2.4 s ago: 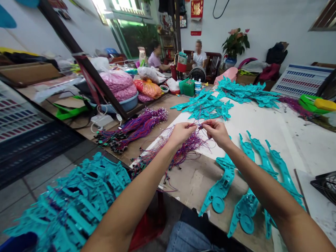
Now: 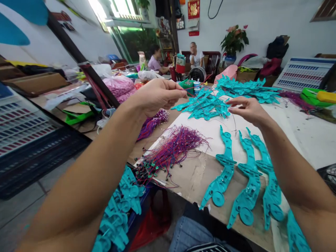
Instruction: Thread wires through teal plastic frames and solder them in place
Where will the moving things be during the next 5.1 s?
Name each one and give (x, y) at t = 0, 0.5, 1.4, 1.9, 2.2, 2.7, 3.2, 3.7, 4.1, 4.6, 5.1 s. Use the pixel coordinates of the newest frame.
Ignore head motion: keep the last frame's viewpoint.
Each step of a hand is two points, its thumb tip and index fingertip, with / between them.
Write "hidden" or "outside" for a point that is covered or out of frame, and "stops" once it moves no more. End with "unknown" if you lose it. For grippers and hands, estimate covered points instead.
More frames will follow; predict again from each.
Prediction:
red and blue wire with switch: (206, 94) (219, 139) (208, 175) stops
left hand: (182, 95)/(181, 96) (189, 133)/(190, 138) (169, 177)/(166, 177) (159, 171)/(162, 172) (162, 173)/(164, 175) (169, 178)/(171, 178) (172, 169)/(172, 167) (155, 156)/(156, 159) (144, 128)/(144, 131) (155, 146)/(154, 142) (159, 145)/(160, 151)
right hand: (226, 107)/(226, 102) (243, 147)/(236, 149) (207, 150)/(205, 149) (196, 143)/(196, 146) (198, 132)/(200, 134) (202, 134)/(203, 136) (209, 136)/(210, 138) (204, 139)/(206, 141) (196, 139)/(198, 141) (189, 141)/(188, 143) (186, 143)/(186, 147)

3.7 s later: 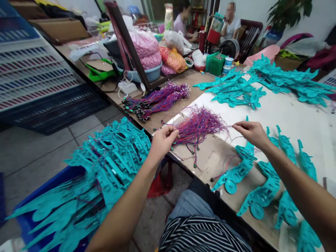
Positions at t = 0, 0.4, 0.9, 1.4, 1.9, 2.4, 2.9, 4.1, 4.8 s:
red and blue wire with switch: hidden hidden hidden hidden (187, 127) (185, 114) (211, 67) outside (272, 178)
teal plastic frame: (271, 175) (271, 175) (271, 175) (271, 175) (271, 175) (271, 175) (271, 175) (271, 175) (260, 166)
left hand: (179, 131)/(178, 134) (172, 99)/(171, 101) (176, 121)/(175, 117) (185, 121)/(183, 127) (189, 123)/(183, 125) (180, 98)/(179, 101) (216, 21)/(224, 21) (251, 192)/(256, 198) (235, 191)/(235, 191)
right hand: (233, 126)/(232, 129) (224, 124)/(222, 127) (212, 124)/(209, 126) (210, 126)/(207, 130) (187, 132)/(188, 135) (197, 129)/(195, 133) (175, 120)/(175, 117) (301, 146)/(295, 149) (267, 147)/(262, 146)

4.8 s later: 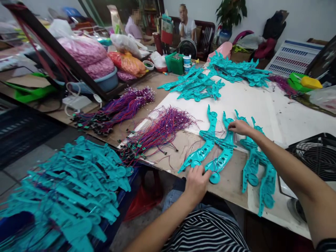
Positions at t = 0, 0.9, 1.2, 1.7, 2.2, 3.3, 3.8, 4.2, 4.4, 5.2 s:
red and blue wire with switch: (220, 153) (217, 164) stops
red and blue wire with switch: hidden hidden (173, 137) (145, 81) (122, 74) (246, 147) (250, 159) (249, 156) (244, 162) (244, 162)
left hand: (208, 175)/(210, 175) (173, 146)/(168, 149) (170, 144)/(171, 144) (126, 74)/(125, 75) (91, 59)/(90, 57) (232, 178)/(235, 176) (248, 193)/(248, 186) (235, 189)/(237, 181) (218, 181)/(220, 169) (125, 115)/(126, 117)
right hand: (230, 129)/(227, 130) (216, 121)/(213, 122) (192, 124)/(190, 125) (160, 104)/(158, 96) (164, 112)/(161, 98) (262, 117)/(260, 120) (251, 130)/(251, 134) (259, 136)/(257, 137) (260, 135)/(255, 132) (179, 118)/(176, 111)

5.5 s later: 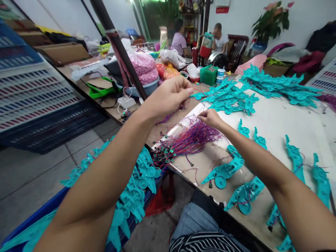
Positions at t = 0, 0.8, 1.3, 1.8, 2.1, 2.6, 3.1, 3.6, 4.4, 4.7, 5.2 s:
red and blue wire with switch: (197, 104) (197, 76) (204, 89) (256, 126) (320, 191) (321, 219) (321, 184) stops
red and blue wire with switch: hidden hidden hidden hidden hidden hidden (175, 128) (183, 119) (172, 84) (169, 77) (177, 76)
left hand: (192, 92)/(190, 94) (186, 65)/(185, 70) (197, 78)/(189, 82) (242, 140)/(244, 134) (328, 248)/(333, 237) outside (165, 131)/(164, 129) (162, 108)/(163, 110) (149, 46)/(151, 50) (137, 44)/(142, 51) (148, 27)/(152, 39)
right hand: (198, 117)/(197, 117) (200, 103)/(200, 107) (215, 90)/(217, 93) (281, 114)/(280, 114) outside/(333, 155) (333, 188)/(328, 198) (285, 148)/(280, 149) (208, 125)/(206, 120) (186, 105)/(190, 109) (183, 103)/(187, 106) (206, 96)/(208, 100)

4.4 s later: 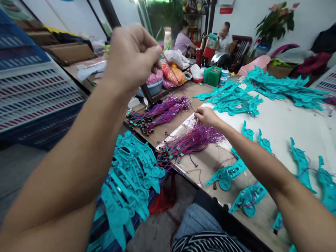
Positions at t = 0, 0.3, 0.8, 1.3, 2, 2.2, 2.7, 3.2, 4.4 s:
red and blue wire with switch: (180, 85) (177, 78) (186, 78) (206, 77) (208, 108) (211, 109) (206, 113) (206, 112) (211, 82)
left hand: (161, 49)/(163, 53) (149, 46)/(153, 53) (162, 31)/(164, 42) (197, 37)/(197, 45) (197, 98)/(206, 99) (210, 111)/(208, 115) (203, 114)/(202, 119) (205, 112)/(201, 115) (201, 63)/(205, 68)
right hand: (192, 107)/(195, 110) (189, 105)/(193, 108) (212, 98)/(214, 102) (220, 100)/(222, 101) (222, 101)/(222, 104) (216, 102)/(216, 105) (209, 108)/(209, 111) (207, 112)/(206, 116) (228, 99)/(230, 98)

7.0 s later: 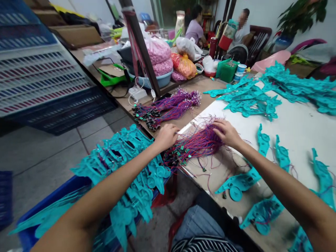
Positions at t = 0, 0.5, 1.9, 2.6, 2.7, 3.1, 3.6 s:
loose bundle of red and blue wires: (197, 143) (208, 140) (205, 143) (205, 141) (205, 140) (208, 139) (202, 148)
left hand: (178, 134)/(180, 133) (191, 158)/(191, 153) (195, 166)/(193, 171) (187, 157)/(185, 154) (187, 157)/(186, 154) (183, 156)/(182, 153) (212, 175)/(208, 171)
right hand: (213, 129)/(209, 125) (213, 162)/(207, 159) (222, 137)/(220, 138) (223, 118)/(217, 121) (218, 122)/(213, 123) (196, 153)/(195, 155) (210, 139)/(210, 138)

